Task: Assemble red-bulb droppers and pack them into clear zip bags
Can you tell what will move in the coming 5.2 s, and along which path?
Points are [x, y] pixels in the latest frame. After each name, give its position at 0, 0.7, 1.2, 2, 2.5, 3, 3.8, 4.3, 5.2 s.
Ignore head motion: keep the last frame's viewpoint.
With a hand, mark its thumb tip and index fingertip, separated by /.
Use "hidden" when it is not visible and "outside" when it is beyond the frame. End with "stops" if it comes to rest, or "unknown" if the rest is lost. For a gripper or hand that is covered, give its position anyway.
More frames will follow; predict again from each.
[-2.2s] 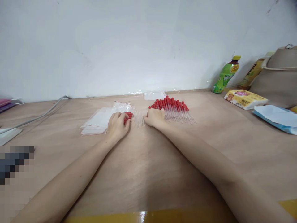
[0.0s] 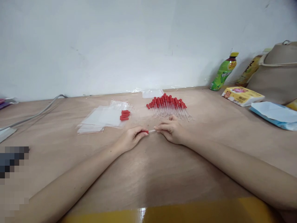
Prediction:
red rubber bulb: [145, 131] [145, 132] [146, 132] [163, 96] hidden hidden hidden hidden hidden
clear dropper tube: [153, 131] [153, 131] [153, 131] [160, 104] hidden hidden hidden hidden hidden
red rubber bulb: [124, 119] [124, 119] [124, 119] [124, 119] [124, 119] [124, 118] [140, 124] [141, 126] [144, 131]
clear dropper tube: hidden hidden hidden hidden hidden [139, 119] [154, 121] [150, 126] [153, 130]
left hand: [147, 133]/[149, 133] [149, 135]/[149, 133] [149, 134]/[151, 132] [146, 133]/[146, 134] [146, 133]/[146, 134] [126, 118]/[126, 117] [140, 125]/[141, 120] [144, 127]/[144, 127] [147, 134]/[148, 132]
right hand: [159, 130]/[155, 130] [157, 130]/[158, 134] [154, 130]/[159, 136] [160, 101]/[162, 106] [156, 103]/[161, 107] [140, 116]/[143, 117] [163, 122]/[156, 119] [161, 127]/[153, 127] [158, 129]/[156, 131]

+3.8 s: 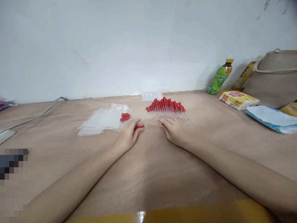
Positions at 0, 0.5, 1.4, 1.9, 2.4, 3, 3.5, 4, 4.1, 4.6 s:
red rubber bulb: [140, 127] [141, 128] [144, 134] [145, 135] [154, 113] hidden hidden hidden hidden hidden
clear dropper tube: [154, 124] [150, 129] [153, 133] [151, 134] [161, 120] hidden hidden hidden hidden hidden
red rubber bulb: [124, 120] [124, 120] [124, 120] [124, 120] [124, 120] [125, 119] [132, 122] [131, 119] [134, 120] [143, 128]
clear dropper tube: hidden hidden hidden hidden hidden hidden [142, 121] [148, 117] [150, 116] [153, 127]
left hand: [140, 127]/[141, 123] [144, 130]/[144, 130] [147, 137]/[148, 135] [147, 137]/[149, 135] [130, 120]/[128, 113] [128, 121]/[128, 118] [132, 123]/[134, 120] [131, 121]/[133, 117] [134, 123]/[137, 119] [143, 130]/[145, 127]
right hand: [162, 124]/[156, 121] [161, 130]/[153, 129] [158, 132]/[156, 134] [154, 132]/[156, 138] [160, 119]/[161, 124] [152, 109]/[155, 113] [143, 117]/[147, 120] [149, 118]/[150, 118] [152, 117]/[152, 116] [161, 129]/[157, 128]

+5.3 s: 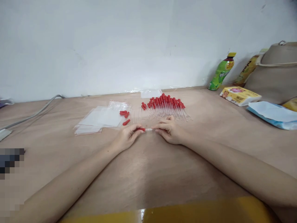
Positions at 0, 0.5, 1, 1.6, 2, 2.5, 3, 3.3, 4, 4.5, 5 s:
red rubber bulb: [142, 129] [142, 131] [142, 132] [153, 107] hidden hidden hidden hidden hidden hidden hidden
clear dropper tube: [150, 129] [151, 130] [150, 131] [158, 113] hidden hidden hidden hidden hidden hidden hidden
red rubber bulb: [126, 123] [126, 123] [126, 123] [124, 121] [125, 121] [124, 119] [134, 121] [138, 125] [140, 127] [143, 131] [143, 133]
clear dropper tube: hidden hidden hidden hidden hidden [140, 118] [147, 121] [147, 123] [149, 128] [151, 130] [149, 132]
left hand: [142, 131]/[144, 129] [145, 134]/[145, 132] [146, 134]/[146, 133] [127, 120]/[126, 119] [129, 122]/[127, 122] [128, 120]/[128, 120] [134, 123]/[137, 119] [140, 126]/[141, 124] [142, 129]/[144, 129] [145, 133]/[146, 132] [145, 135]/[148, 133]
right hand: [157, 130]/[152, 130] [156, 130]/[155, 132] [154, 131]/[154, 135] [158, 110]/[159, 115] [148, 108]/[154, 110] [142, 114]/[144, 115] [154, 123]/[153, 123] [156, 126]/[152, 125] [155, 129]/[152, 129] [155, 129]/[154, 131] [152, 131]/[154, 137]

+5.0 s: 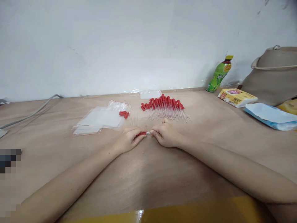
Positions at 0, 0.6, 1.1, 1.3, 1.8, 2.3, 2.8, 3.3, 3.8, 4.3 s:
red rubber bulb: [142, 133] [150, 114] hidden hidden hidden hidden hidden hidden hidden hidden
clear dropper tube: [149, 133] [158, 120] hidden hidden hidden hidden hidden hidden hidden hidden
red rubber bulb: [123, 113] [124, 115] [125, 116] [125, 118] [127, 121] [125, 120] [140, 129] [140, 129] [143, 132] [143, 132]
clear dropper tube: hidden hidden hidden hidden [137, 120] [144, 118] [157, 121] [149, 129] [150, 131] [150, 131]
left hand: [145, 136]/[147, 134] [128, 117]/[127, 110] [127, 119]/[128, 115] [128, 120]/[130, 117] [132, 121]/[133, 119] [128, 120]/[130, 119] [142, 132]/[146, 123] [143, 131]/[143, 128] [144, 134]/[145, 133] [145, 134]/[146, 133]
right hand: [152, 131]/[154, 138] [156, 119]/[158, 124] [150, 106]/[153, 109] [142, 111]/[147, 113] [138, 118]/[140, 116] [150, 121]/[147, 117] [163, 125]/[159, 124] [156, 131]/[154, 130] stops

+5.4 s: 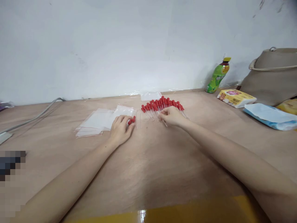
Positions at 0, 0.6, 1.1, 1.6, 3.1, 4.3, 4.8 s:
red rubber bulb: [130, 121] [130, 121] [129, 117] [138, 127] [143, 132] [155, 109] hidden
clear dropper tube: hidden [140, 119] [142, 122] [157, 122] [151, 131] [161, 117] hidden
left hand: [134, 124]/[134, 119] [130, 123]/[133, 120] [126, 122]/[131, 119] [141, 128]/[138, 126] [146, 135]/[147, 133] [138, 124]/[140, 119] [138, 124]/[139, 123]
right hand: [160, 116]/[160, 121] [149, 109]/[152, 111] [144, 120]/[145, 120] [161, 124]/[158, 120] [155, 130]/[155, 131] [161, 115]/[159, 116] [154, 106]/[155, 105]

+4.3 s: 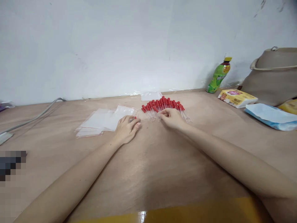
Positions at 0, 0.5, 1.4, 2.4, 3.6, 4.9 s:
red rubber bulb: [135, 118] [137, 120] [135, 120] [142, 128] [143, 130] [142, 131]
clear dropper tube: [139, 121] [139, 121] [153, 129] [152, 129] [154, 130] [153, 132]
left hand: [139, 124]/[140, 120] [138, 124]/[139, 123] [134, 122]/[138, 120] [146, 130]/[146, 129] [145, 133]/[146, 130] [146, 134]/[146, 132]
right hand: [161, 115]/[159, 116] [154, 106]/[155, 105] [159, 130]/[159, 129] [156, 130]/[157, 131] [159, 130]/[157, 130] [154, 131]/[159, 138]

